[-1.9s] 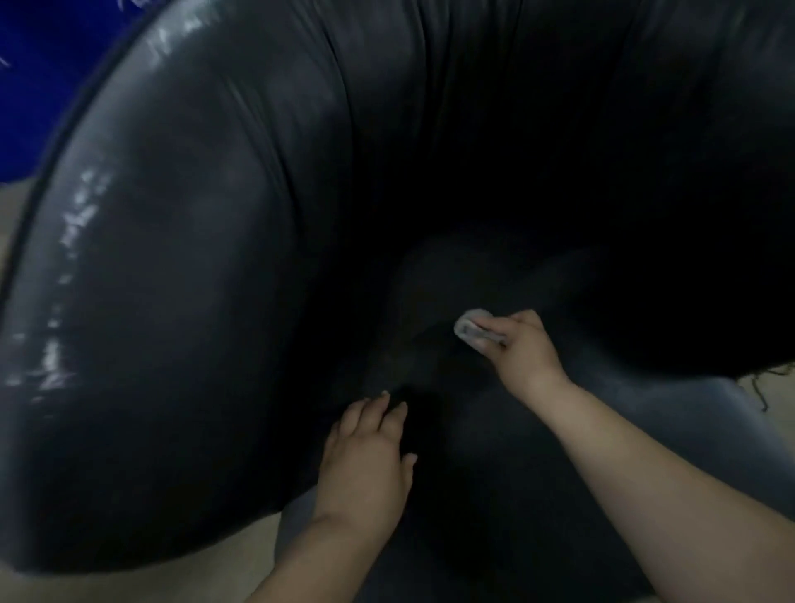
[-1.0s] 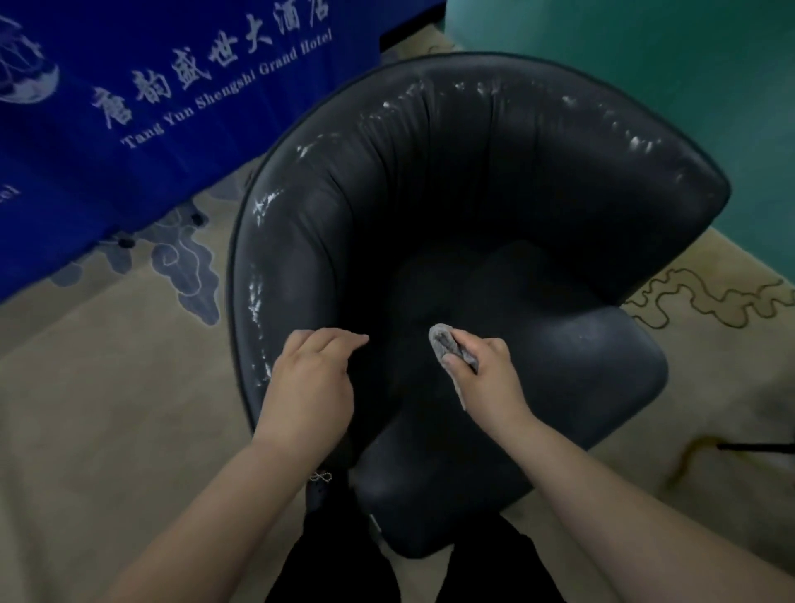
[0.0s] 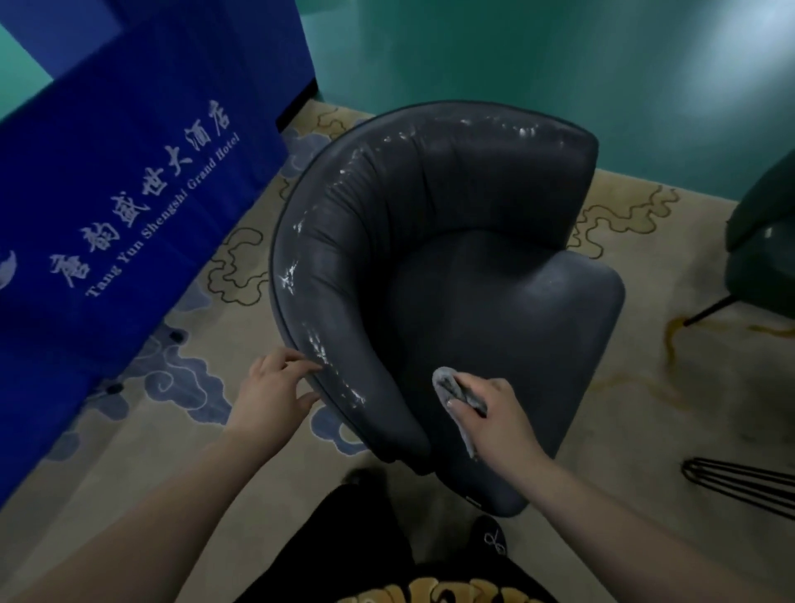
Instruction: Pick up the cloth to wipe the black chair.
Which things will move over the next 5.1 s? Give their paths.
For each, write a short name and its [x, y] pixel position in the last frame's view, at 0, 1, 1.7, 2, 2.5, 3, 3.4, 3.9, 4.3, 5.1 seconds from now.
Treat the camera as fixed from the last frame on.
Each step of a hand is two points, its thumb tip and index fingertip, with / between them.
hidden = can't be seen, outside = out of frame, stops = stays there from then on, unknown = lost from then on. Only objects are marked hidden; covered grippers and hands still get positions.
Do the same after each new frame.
small grey cloth: [455, 395] [388, 391] [359, 359] [320, 353] [342, 345] [364, 350] [320, 332] [314, 293] [300, 277] [289, 278]
left hand: [317, 393]/[318, 363] [305, 365]/[339, 327] [302, 368]/[335, 327] [302, 360]/[335, 326] [303, 367]/[336, 327] [299, 367]/[337, 326] [276, 314]/[317, 267] [260, 280]/[290, 243] [263, 264]/[279, 241] [274, 257]/[284, 226]
right hand: [451, 399]/[448, 374] [383, 401]/[393, 391] [354, 365]/[360, 349] [321, 363]/[322, 337] [326, 358]/[344, 337] [357, 353]/[369, 337] [312, 346]/[318, 323] [303, 302]/[316, 281] [287, 286]/[302, 265] [275, 293]/[283, 267]

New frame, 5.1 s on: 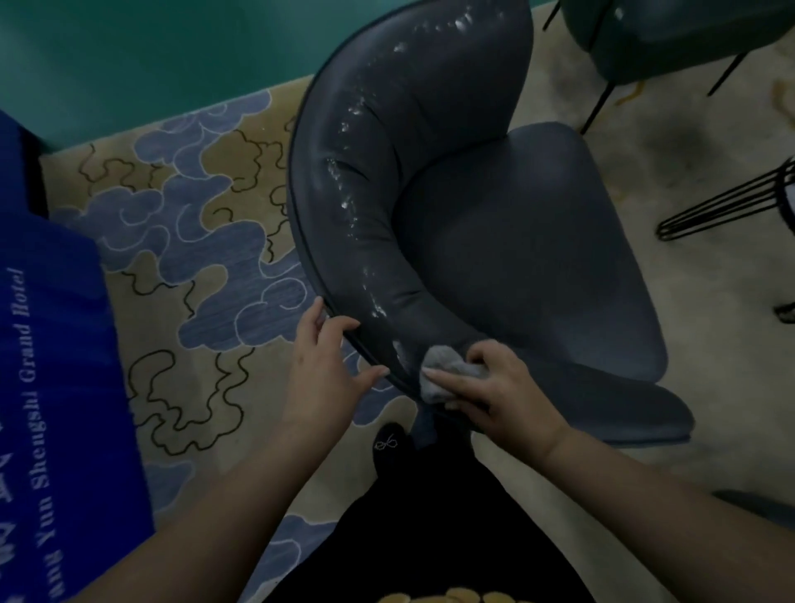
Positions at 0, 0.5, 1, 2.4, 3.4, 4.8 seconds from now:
small grey cloth: [446, 374] [434, 363] [407, 331] [336, 224] [332, 178] [348, 172]
left hand: [384, 368]/[360, 325] [374, 359]/[360, 322] [353, 355]/[358, 323] [329, 295]/[307, 246] [312, 224]/[291, 164] [316, 160]/[312, 96]
right hand: [447, 404]/[427, 369] [437, 388]/[416, 364] [410, 352]/[388, 332] [340, 240]/[323, 207] [333, 191]/[321, 159] [349, 178]/[349, 153]

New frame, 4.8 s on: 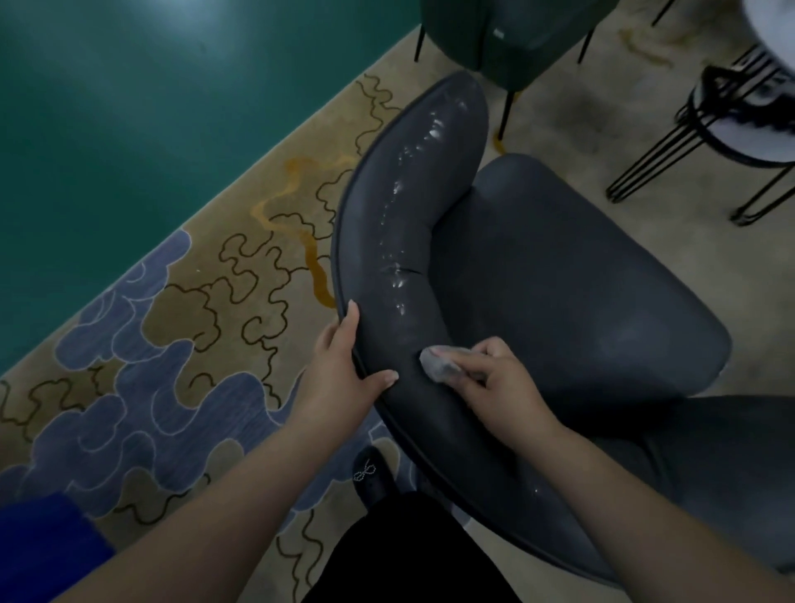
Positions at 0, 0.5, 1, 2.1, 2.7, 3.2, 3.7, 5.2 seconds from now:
small grey cloth: [441, 363] [493, 358] [478, 384] [391, 297] [433, 278] [405, 237] [407, 190] [470, 137]
left hand: [395, 366]/[349, 294] [394, 365]/[349, 292] [393, 366]/[348, 295] [361, 304]/[351, 249] [361, 279]/[360, 209] [358, 276]/[358, 194] [359, 262]/[361, 181] [401, 147]/[422, 92]
right hand: [442, 367]/[432, 343] [489, 363]/[482, 343] [481, 400]/[472, 375] [398, 307]/[386, 265] [436, 280]/[437, 277] [416, 245]/[421, 207] [414, 195]/[421, 163] [470, 135]/[489, 127]

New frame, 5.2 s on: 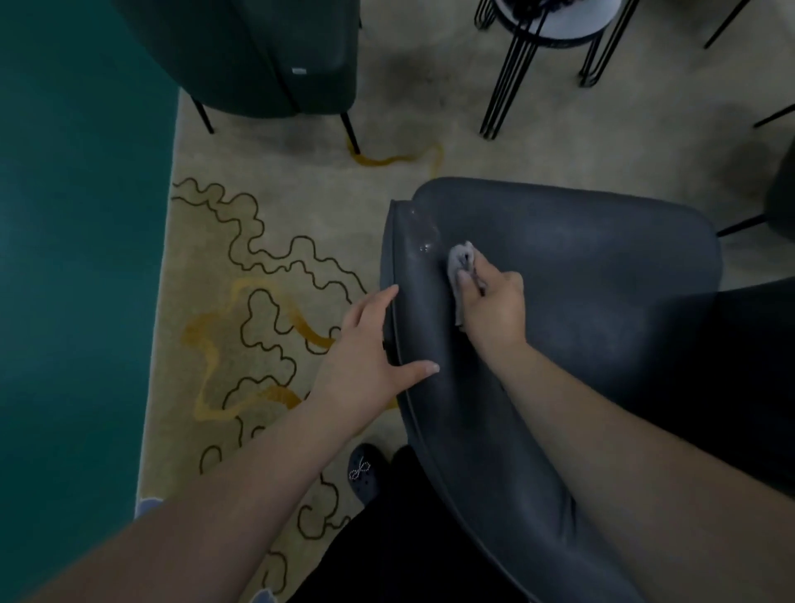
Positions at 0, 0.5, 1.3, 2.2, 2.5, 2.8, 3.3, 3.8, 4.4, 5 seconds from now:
small grey cloth: [462, 270] [427, 211] [449, 224] [465, 271] [454, 258] [486, 268] [448, 253] [443, 253] [444, 298] [532, 307]
left hand: [439, 367]/[395, 279] [428, 308]/[394, 215] [427, 307]/[393, 214] [423, 307]/[392, 218] [420, 309]/[393, 216] [453, 270]/[436, 210] [454, 268]/[436, 256] [457, 266]/[436, 256] [457, 264]/[439, 255] [464, 251]/[447, 246]
right hand: [464, 270]/[471, 244] [428, 218]/[430, 188] [452, 224]/[444, 226] [466, 261]/[454, 269] [451, 261]/[443, 257] [487, 265]/[486, 259] [451, 267]/[450, 246] [444, 272]/[442, 248] [451, 311]/[439, 293] [528, 318]/[539, 288]

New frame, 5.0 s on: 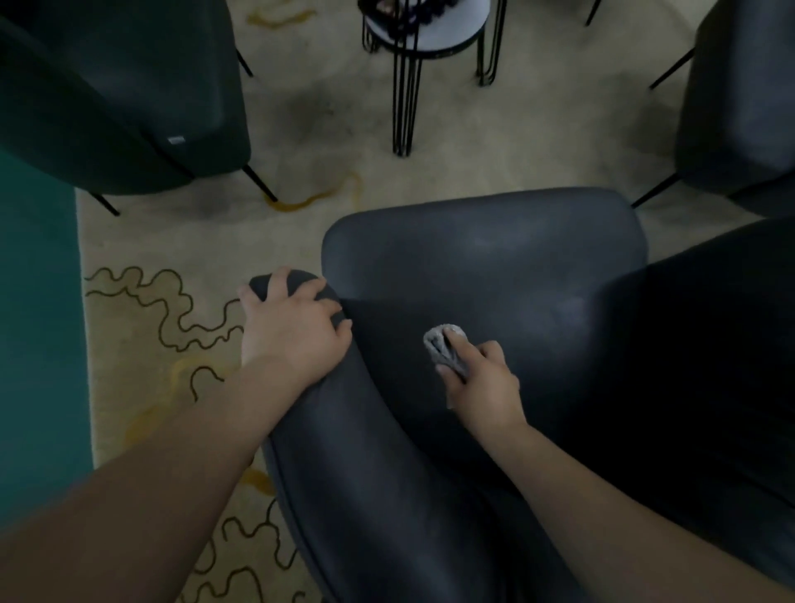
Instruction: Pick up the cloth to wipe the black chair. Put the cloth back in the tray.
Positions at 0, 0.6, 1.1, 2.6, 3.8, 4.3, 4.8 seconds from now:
small grey cloth: [445, 349] [466, 347] [299, 346] outside outside outside outside
left hand: [347, 315]/[337, 307] [288, 353]/[282, 298] outside outside outside outside outside
right hand: [444, 363]/[448, 327] [460, 363]/[474, 314] [293, 361]/[307, 306] outside outside outside outside

